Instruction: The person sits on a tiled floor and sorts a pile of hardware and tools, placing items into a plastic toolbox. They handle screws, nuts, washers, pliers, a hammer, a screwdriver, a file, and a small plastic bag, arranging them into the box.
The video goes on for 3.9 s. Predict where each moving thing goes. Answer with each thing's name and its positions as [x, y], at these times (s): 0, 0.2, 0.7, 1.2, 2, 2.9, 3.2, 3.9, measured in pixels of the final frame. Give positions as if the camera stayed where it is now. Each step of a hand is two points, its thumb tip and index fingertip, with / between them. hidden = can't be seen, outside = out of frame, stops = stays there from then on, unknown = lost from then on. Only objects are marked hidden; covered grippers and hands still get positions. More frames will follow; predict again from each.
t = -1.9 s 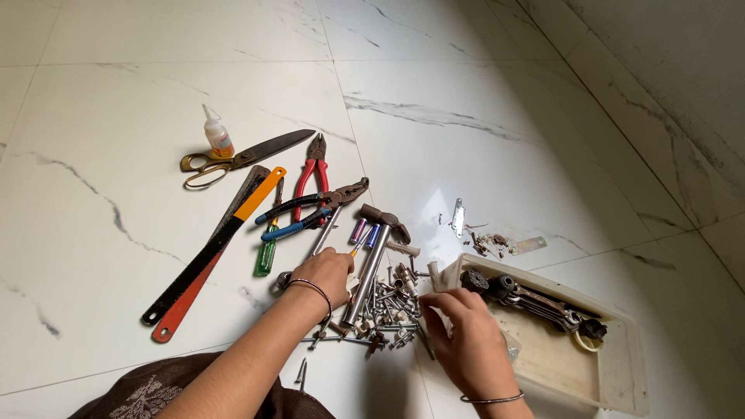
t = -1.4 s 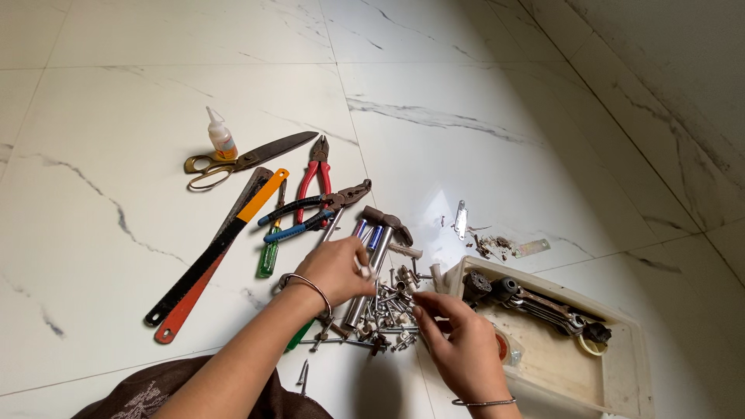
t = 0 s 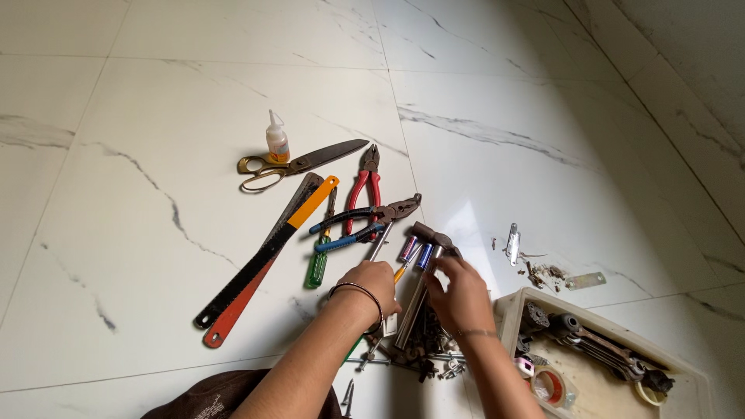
purple battery: [407, 248] [407, 248] [407, 248] hidden hidden [569, 363] [534, 361] hidden
blue battery: [414, 253] [414, 253] [414, 253] hidden hidden [479, 327] [475, 325] [528, 364]
blue battery: [424, 255] [424, 255] [418, 252] [400, 245] [425, 248] [521, 354] [519, 351] [513, 345]
left hand: [397, 312]/[382, 296] [396, 291]/[391, 273] [390, 272]/[390, 263] [381, 262]/[389, 248] [439, 252]/[438, 251] [495, 338]/[496, 324] [490, 333]/[493, 322] [491, 330]/[491, 321]
right hand: [427, 274]/[433, 261] [415, 270]/[430, 237] [408, 270]/[432, 234] [390, 252]/[403, 234] [438, 274]/[441, 257] [582, 369]/[584, 357] [547, 368]/[547, 354] [544, 378]/[543, 366]

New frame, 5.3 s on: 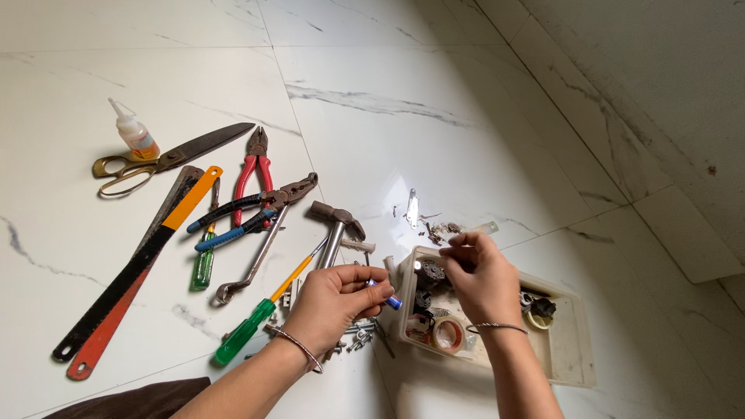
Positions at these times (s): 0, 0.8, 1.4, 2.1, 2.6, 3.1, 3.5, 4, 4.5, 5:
blue battery: [389, 299] [438, 259] [421, 254] hidden hidden hidden hidden hidden hidden hidden
left hand: [383, 288]/[386, 279] [397, 340]/[404, 309] [398, 347]/[405, 323] [398, 346]/[405, 324] [398, 346]/[406, 322] [398, 347]/[406, 323] [396, 345]/[405, 322] [397, 344]/[407, 320] [372, 340]/[399, 307] [334, 322]/[325, 280]
right hand: [447, 259]/[454, 246] [447, 266]/[447, 250] [427, 253]/[430, 247] [422, 256]/[425, 254] [421, 251]/[427, 255] [416, 262]/[418, 255] [436, 258]/[423, 247] [458, 266]/[440, 244] [449, 306]/[448, 290] [404, 350]/[410, 351]

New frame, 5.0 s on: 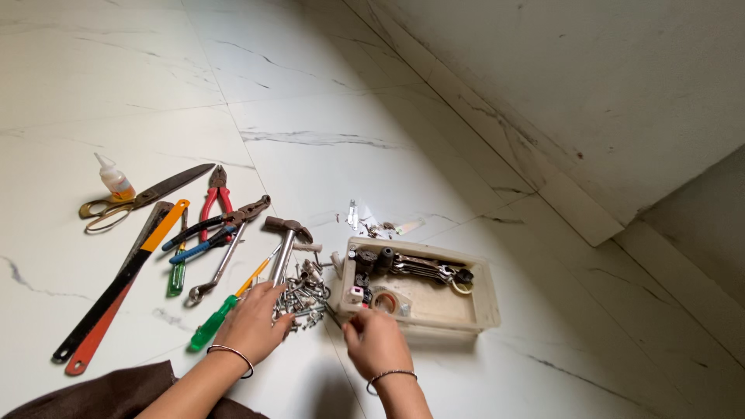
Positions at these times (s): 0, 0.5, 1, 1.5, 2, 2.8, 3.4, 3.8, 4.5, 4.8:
left hand: [290, 316]/[281, 283] [293, 329]/[286, 274] [293, 327]/[285, 274] [294, 326]/[286, 273] [292, 328]/[278, 276] [277, 307]/[268, 302] [283, 296]/[284, 289] [258, 277]/[261, 274] [232, 294]/[238, 283] [236, 300]/[241, 281]
right hand: [345, 325]/[353, 328] [342, 361]/[360, 349] [475, 344]/[495, 345] [502, 351]/[518, 350] [459, 336]/[479, 333] [294, 332]/[302, 290] [284, 302]/[292, 286] [292, 288]/[298, 289] [288, 308]/[283, 299] [244, 338]/[239, 333]

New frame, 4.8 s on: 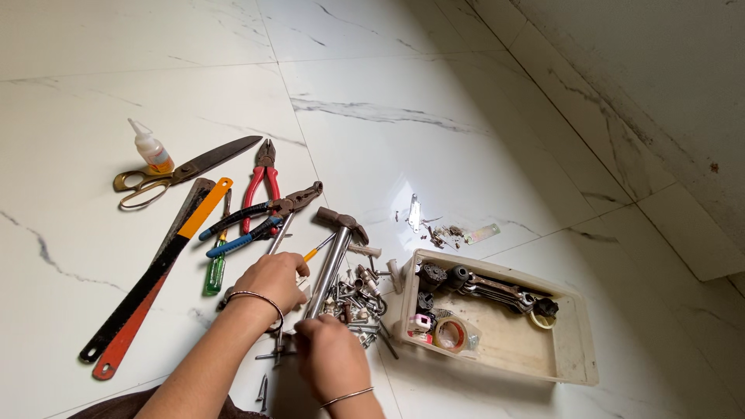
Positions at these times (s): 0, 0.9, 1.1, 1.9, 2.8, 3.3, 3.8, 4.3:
small metal screw with nut: hidden [345, 283] [345, 279] [363, 275] [370, 273] stops
left hand: [297, 298]/[302, 276] [333, 271]/[334, 275] [337, 271]/[340, 272] [358, 267]/[362, 268] [359, 271]/[362, 271] [370, 282]/[376, 269] [364, 273]/[372, 259] [370, 279]/[375, 265]
right hand: [304, 343]/[299, 336] [351, 291]/[353, 283] [355, 287]/[357, 278] [372, 278]/[370, 270] [376, 274]/[377, 273] [392, 270]/[382, 272] [393, 265]/[374, 299] [390, 271]/[384, 274]

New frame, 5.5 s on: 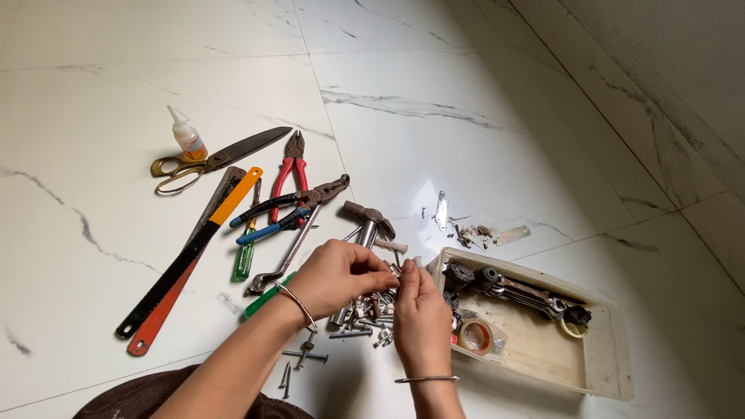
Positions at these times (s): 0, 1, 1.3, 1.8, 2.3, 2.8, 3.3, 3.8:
green-handled screwdriver with yellow shaft: [279, 286] [279, 286] [279, 286] [279, 286] [279, 286] [279, 286] [296, 296] [312, 296]
small metal screw with nut: [396, 272] [398, 270] [393, 272] [365, 301] hidden hidden hidden hidden
left hand: [393, 283]/[386, 281] [398, 279]/[392, 278] [377, 263]/[367, 264] [305, 396]/[283, 358] [336, 352]/[315, 332] [313, 279]/[307, 276] [304, 296]/[295, 284] [345, 298]/[320, 286]
right hand: [411, 267]/[401, 292] [410, 265]/[392, 289] [399, 274]/[401, 295] [367, 311]/[382, 313] [378, 317]/[394, 315] [372, 308]/[393, 300] [363, 303]/[371, 306] [349, 312]/[351, 310]

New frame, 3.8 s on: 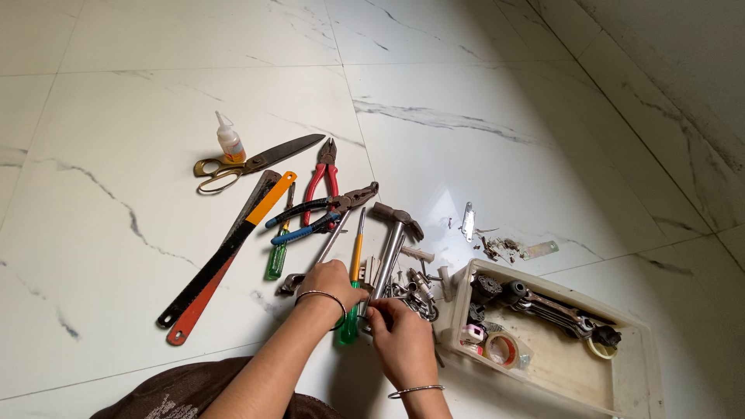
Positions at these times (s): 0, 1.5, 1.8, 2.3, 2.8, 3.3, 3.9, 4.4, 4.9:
green-handled screwdriver with yellow shaft: [354, 283] [382, 307] [355, 341] [140, 292] [138, 254] [161, 256] [179, 244] [167, 252] [177, 248]
bunch of hacksaw blades: [229, 251] [229, 251] [236, 244] [248, 253] [254, 251] [248, 255] [247, 251] [246, 258] [241, 258]
left hand: [367, 296]/[342, 283] [356, 229]/[359, 234] [255, 236]/[231, 234] [254, 267]/[238, 237] [240, 258]/[251, 238] [247, 246]/[247, 248] [247, 249]/[236, 260] [254, 250]/[255, 256] [267, 250]/[244, 262]
right hand: [371, 308]/[373, 307] [402, 292]/[373, 310] [358, 311]/[348, 312] [239, 285]/[259, 274] [231, 272]/[267, 262] [244, 270]/[261, 262] [248, 282]/[248, 256] [243, 274]/[266, 259] [242, 276]/[257, 256]

